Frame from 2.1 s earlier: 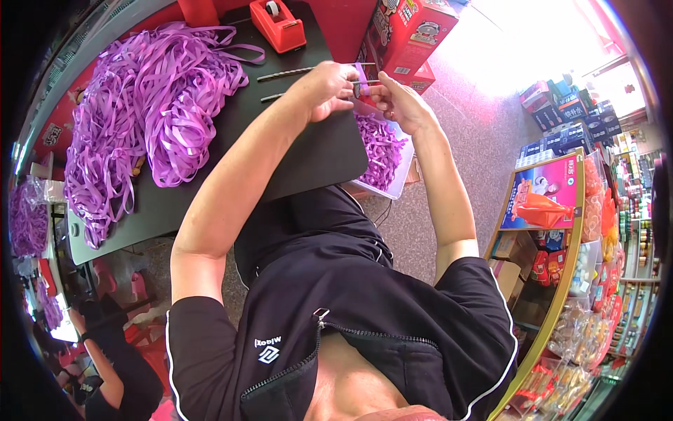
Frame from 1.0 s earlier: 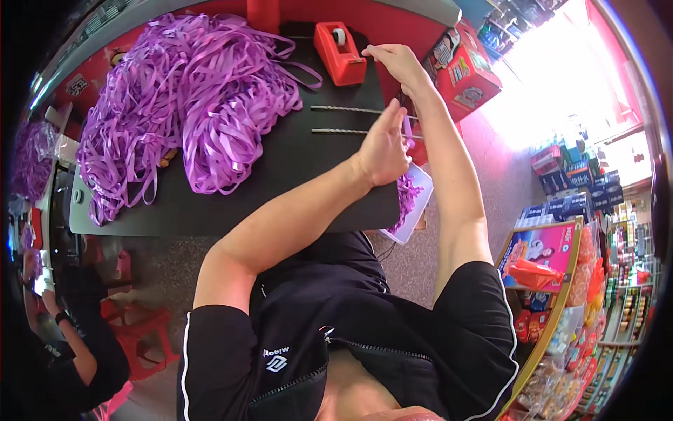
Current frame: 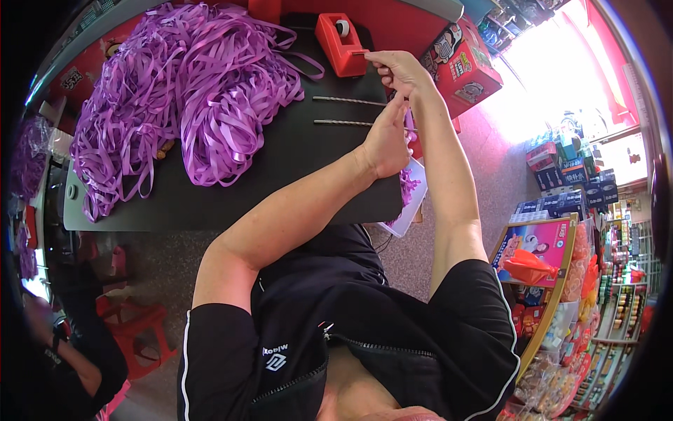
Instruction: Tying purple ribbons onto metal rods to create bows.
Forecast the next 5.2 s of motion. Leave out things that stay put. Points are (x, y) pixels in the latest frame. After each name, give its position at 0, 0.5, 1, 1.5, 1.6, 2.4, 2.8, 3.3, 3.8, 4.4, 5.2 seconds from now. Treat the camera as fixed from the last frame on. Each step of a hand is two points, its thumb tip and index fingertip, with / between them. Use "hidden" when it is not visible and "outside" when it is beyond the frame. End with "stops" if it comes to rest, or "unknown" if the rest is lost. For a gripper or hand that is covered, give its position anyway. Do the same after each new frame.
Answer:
wound purple ribbon: (410, 124) (409, 140) (409, 123) (409, 125) (410, 136) (410, 123) (411, 120) (411, 125) (406, 123) (403, 122) (412, 125)
small piece of clear tape: (359, 53) (359, 53) (360, 51) (423, 104) (423, 107) (424, 124) hidden hidden hidden hidden hidden
left hand: (396, 93)/(415, 102) (397, 91)/(423, 97) (393, 89)/(414, 100) (402, 98)/(417, 107) (415, 111)/(424, 114) (418, 125)/(417, 124) (420, 126)/(420, 123) (400, 104)/(407, 106) (397, 102)/(407, 106) unknown
right hand: (367, 52)/(375, 62) (363, 58)/(371, 63) (364, 60)/(371, 63) (431, 104)/(424, 107) (429, 111)/(423, 113) (453, 116)/(437, 119) (425, 124)/(419, 125) (417, 113)/(413, 115) (406, 115)/(404, 119) (398, 120)/(412, 125) (400, 122)/(378, 116)

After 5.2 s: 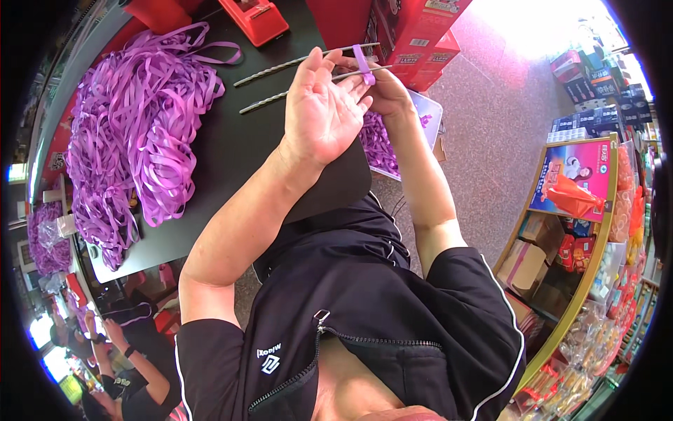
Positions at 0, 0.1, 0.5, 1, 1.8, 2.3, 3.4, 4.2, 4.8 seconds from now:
wound purple ribbon: (364, 65) (365, 65) (364, 65) (366, 64) (366, 65) (365, 64) (363, 64) (365, 64) (357, 50)
left hand: (314, 51)/(353, 50) (314, 50)/(353, 50) (315, 51)/(354, 50) (321, 45)/(363, 64) (318, 44)/(370, 66) (317, 43)/(369, 66) (312, 49)/(346, 57) (317, 47)/(355, 51) (362, 58)/(363, 58)
right hand: (364, 63)/(336, 63) (371, 63)/(340, 62) (374, 63)/(357, 64) (390, 52)/(375, 61) (368, 65)/(359, 67) (377, 56)/(369, 59) (370, 53)/(383, 60) (378, 51)/(379, 61) (372, 39)/(363, 50)

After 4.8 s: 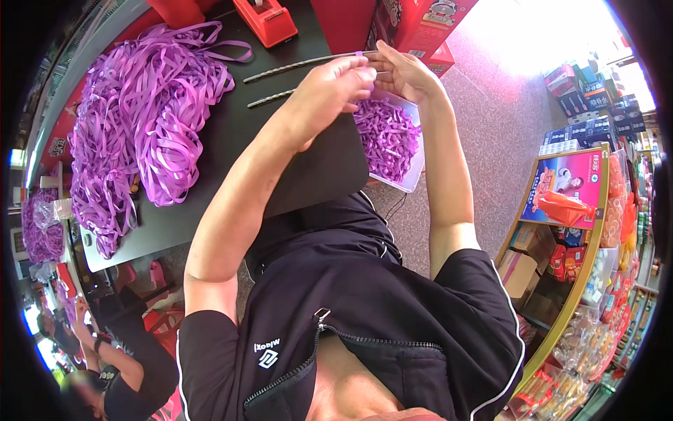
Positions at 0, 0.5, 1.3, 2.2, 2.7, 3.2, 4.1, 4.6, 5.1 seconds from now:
wound purple ribbon: (360, 56) (367, 73) (371, 71) hidden hidden hidden hidden hidden hidden
right hand: (374, 47)/(364, 57) (363, 49)/(357, 53) (375, 62)/(371, 71) (390, 191)/(391, 193) (394, 251)/(390, 248) (410, 248)/(402, 248) (373, 249)/(368, 236) (371, 235)/(367, 219) (373, 237)/(372, 232)

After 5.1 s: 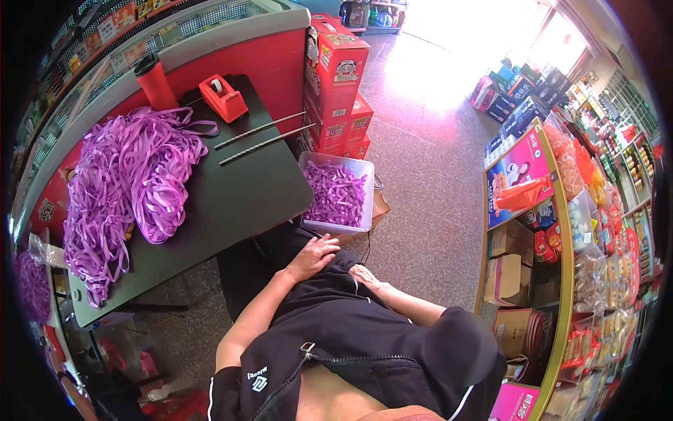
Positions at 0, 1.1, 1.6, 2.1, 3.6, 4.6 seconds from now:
white tissue: hidden (377, 260) (346, 229) (331, 221) (335, 287) (303, 235)
left hand: (332, 257)/(338, 248) (333, 263)/(340, 252) (333, 227)/(332, 225) (332, 224)/(332, 216) (318, 268)/(305, 272) (286, 287)/(264, 255)
right hand: (347, 278)/(345, 276) (392, 262)/(390, 257) (366, 226)/(361, 223) (346, 236)/(345, 217) (372, 319)/(386, 315) (385, 236)/(368, 241)

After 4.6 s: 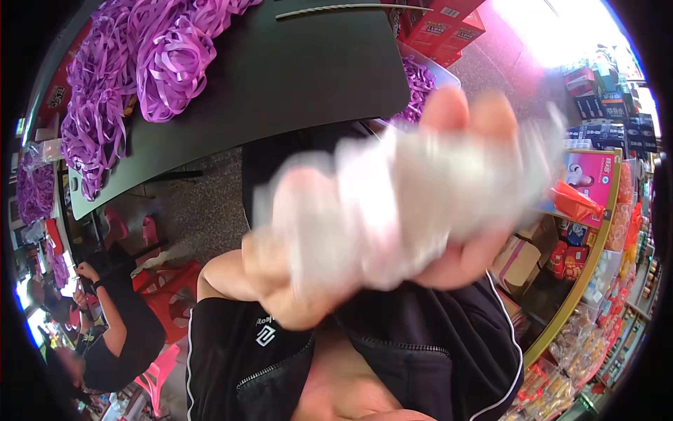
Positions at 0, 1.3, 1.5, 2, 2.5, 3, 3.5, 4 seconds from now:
left hand: (340, 264)/(325, 219) (248, 190)/(266, 184) (256, 191)/(272, 186) (204, 188)/(220, 179) (142, 83)/(139, 72) (296, 168)/(303, 163) (390, 219)/(398, 212) (388, 205)/(397, 196)
right hand: (514, 257)/(509, 281) (419, 226)/(419, 224) (407, 204)/(404, 201) (398, 191)/(395, 179) (407, 206)/(407, 196) (404, 199)/(405, 191) (405, 217)/(404, 198) (388, 199)/(386, 177)

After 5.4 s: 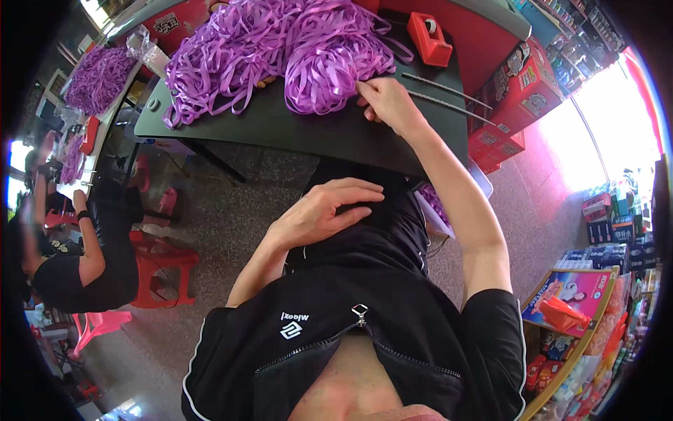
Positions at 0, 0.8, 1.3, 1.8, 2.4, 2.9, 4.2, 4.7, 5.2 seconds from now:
long purple ribbon: hidden (400, 84) (530, 106) (510, 147) (486, 114) (473, 109) (463, 116) stops
looped purple ribbon: hidden hidden (415, 110) (427, 117) (431, 85) stops
left hand: (368, 215)/(381, 197) (334, 82)/(339, 60) (342, 58)/(351, 38) (382, 128)/(389, 117) (470, 77)/(469, 76) (477, 100)/(470, 97) (472, 101)/(465, 100) stops
right hand: (357, 87)/(360, 100) (433, 74)/(426, 73) (568, 97)/(562, 92) (526, 147)/(522, 146) (491, 108)/(490, 106) (483, 115)/(480, 113) (469, 122)/(466, 117) (467, 112)/(465, 109) (461, 115)/(458, 113)

